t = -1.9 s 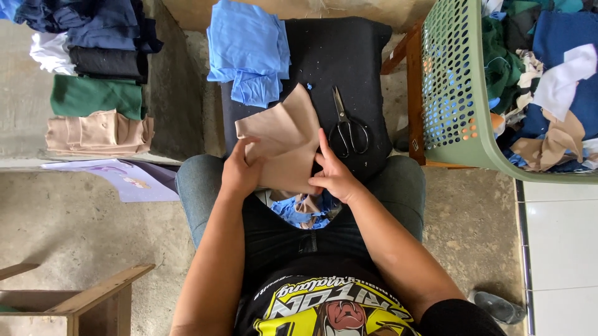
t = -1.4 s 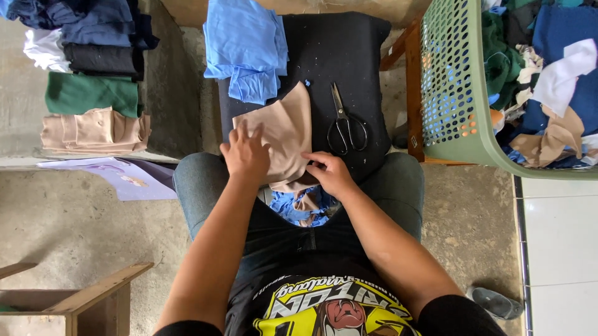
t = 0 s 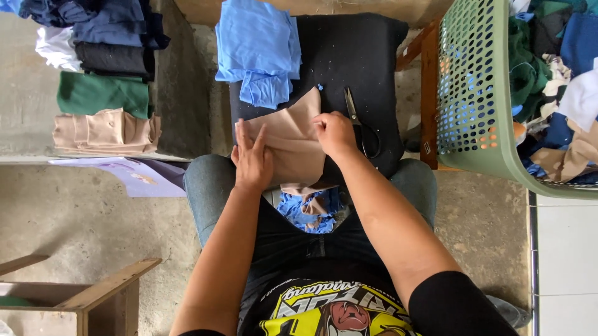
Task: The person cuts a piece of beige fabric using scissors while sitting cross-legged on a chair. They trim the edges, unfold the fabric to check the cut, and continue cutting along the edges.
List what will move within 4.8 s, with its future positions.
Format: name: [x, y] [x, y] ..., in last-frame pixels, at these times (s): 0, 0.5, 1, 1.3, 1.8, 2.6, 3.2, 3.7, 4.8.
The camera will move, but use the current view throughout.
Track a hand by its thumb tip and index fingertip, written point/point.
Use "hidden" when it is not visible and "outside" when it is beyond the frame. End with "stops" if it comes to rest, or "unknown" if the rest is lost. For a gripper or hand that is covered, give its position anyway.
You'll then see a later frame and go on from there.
left hand: [266, 152]/[265, 126] [259, 151]/[247, 128] [254, 144]/[252, 124] [264, 149]/[245, 122] [299, 158]/[294, 130] [303, 160]/[297, 131] [301, 161]/[297, 131] [307, 166]/[298, 132] [302, 170]/[293, 131]
right hand: [316, 128]/[312, 122] [340, 126]/[341, 108] [337, 123]/[337, 111] [338, 117]/[336, 102] [322, 126]/[328, 98] [327, 124]/[336, 96] [320, 155]/[329, 149] [310, 170]/[319, 156] [333, 131]/[330, 110]

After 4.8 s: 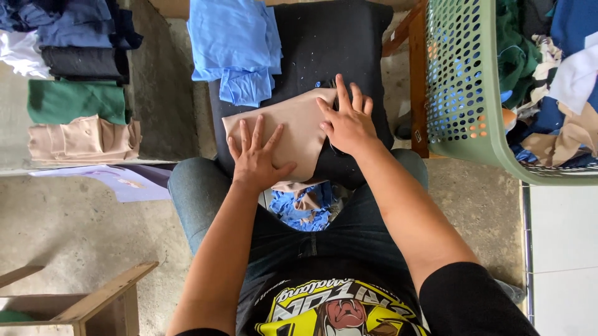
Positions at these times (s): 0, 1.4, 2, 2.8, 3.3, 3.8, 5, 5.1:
left hand: [294, 166]/[282, 126] [298, 162]/[295, 127] [297, 154]/[295, 124] [298, 153]/[293, 149] [294, 154]/[291, 148] [295, 176]/[296, 141] stops
right hand: [324, 123]/[320, 102] [307, 228]/[318, 193] [321, 225]/[315, 203] [317, 222]/[316, 198] [302, 218]/[309, 195] [297, 202]/[308, 191] [297, 211]/[310, 205] [296, 212]/[309, 206]

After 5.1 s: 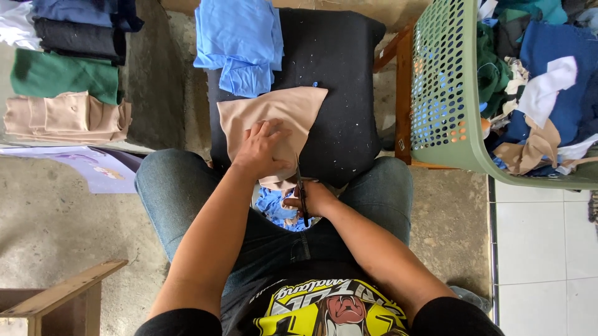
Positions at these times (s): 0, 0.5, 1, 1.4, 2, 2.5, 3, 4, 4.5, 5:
black-handled scissors: [301, 189] [302, 189] [301, 187] [306, 187] [306, 188] [306, 183] [303, 178] stops
left hand: [289, 170]/[290, 134] [287, 171]/[290, 134] [288, 171]/[289, 135] [288, 164]/[288, 142] [287, 161]/[282, 153] stops
right hand: [283, 204]/[296, 199] [285, 200]/[296, 197] [285, 187]/[294, 192] [291, 186]/[299, 194] [293, 188]/[301, 203] [292, 183]/[298, 194] [286, 177]/[299, 185] [287, 172]/[294, 190] [288, 172]/[300, 185] [290, 170]/[301, 185]

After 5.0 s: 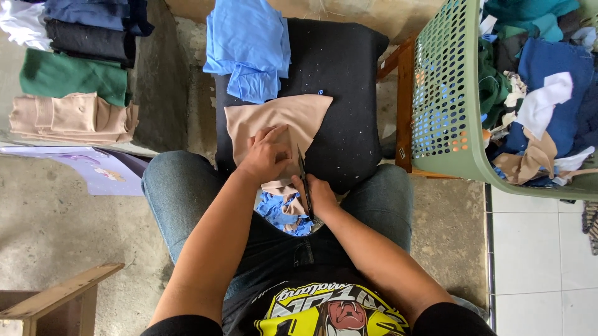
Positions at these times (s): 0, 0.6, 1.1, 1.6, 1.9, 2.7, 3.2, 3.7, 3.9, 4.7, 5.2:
black-handled scissors: [305, 180] [308, 180] [310, 182] [318, 178] [325, 173] [308, 182] [306, 173] stops
left hand: [290, 163]/[287, 160] [292, 162]/[288, 159] [293, 163]/[288, 159] [296, 157]/[289, 145] [293, 151]/[296, 144] [291, 154]/[287, 150] [295, 159]/[293, 156] stops
right hand: [292, 176]/[302, 191] [297, 178]/[303, 192] [301, 176]/[303, 200] [310, 173]/[311, 193] [314, 171]/[315, 186] [294, 181]/[306, 193] [290, 172]/[303, 186] [289, 168]/[303, 183] [290, 165]/[302, 181] [292, 164]/[302, 183] [294, 176]/[305, 181]

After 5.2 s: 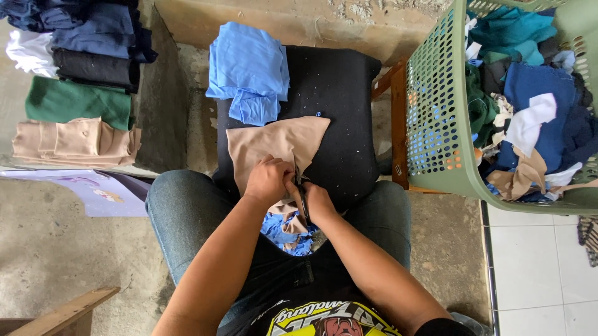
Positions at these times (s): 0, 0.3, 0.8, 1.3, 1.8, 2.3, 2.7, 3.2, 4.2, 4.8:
beige fabric piece: [274, 153] [274, 154] [273, 154] [274, 155] [274, 156] [275, 155] [275, 155] [274, 155] [270, 162] [269, 165]
black-handled scissors: [300, 186] [304, 186] [302, 184] [301, 177] [302, 174] [302, 172] [302, 171] [306, 175] stops
left hand: [291, 177]/[288, 174] [292, 174]/[286, 171] [291, 174]/[285, 171] [291, 174]/[287, 172] [293, 181]/[290, 174] [292, 182]/[288, 177] [292, 183]/[287, 178] [294, 179]/[291, 175] [293, 167]/[287, 160] [287, 153]/[282, 148]
right hand: [289, 192]/[299, 197] [287, 183]/[297, 205] [292, 174]/[296, 203] [287, 167]/[294, 192] [282, 164]/[293, 188] [289, 163]/[298, 188] [289, 163]/[298, 188] [289, 169]/[300, 193] [289, 174]/[298, 190] [293, 181]/[298, 194]

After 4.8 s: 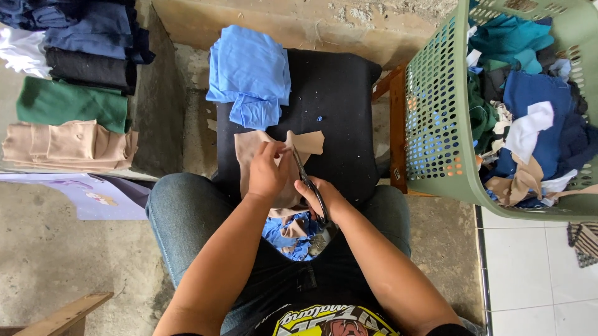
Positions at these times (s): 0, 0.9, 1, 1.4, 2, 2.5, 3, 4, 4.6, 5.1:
beige fabric piece: [270, 165] [270, 166] [270, 166] [269, 165] [272, 166] [276, 181] [276, 178] [278, 174] stops
black-handled scissors: [305, 179] [304, 183] [304, 183] [305, 182] [303, 184] [306, 189] stops
left hand: [288, 154]/[284, 148] [284, 157]/[275, 142] [285, 157]/[275, 143] [286, 158]/[277, 144] [279, 143]/[278, 122] [282, 160]/[279, 163] [282, 162]/[279, 151] [288, 173]/[288, 143] [290, 174]/[286, 134] [291, 176]/[287, 134]
right hand: [295, 182]/[300, 195] [296, 185]/[297, 200] [296, 186]/[298, 201] [303, 175]/[296, 196] [285, 185]/[293, 190] [297, 207]/[296, 194] [296, 230]/[293, 199] [289, 206]/[293, 193] stops

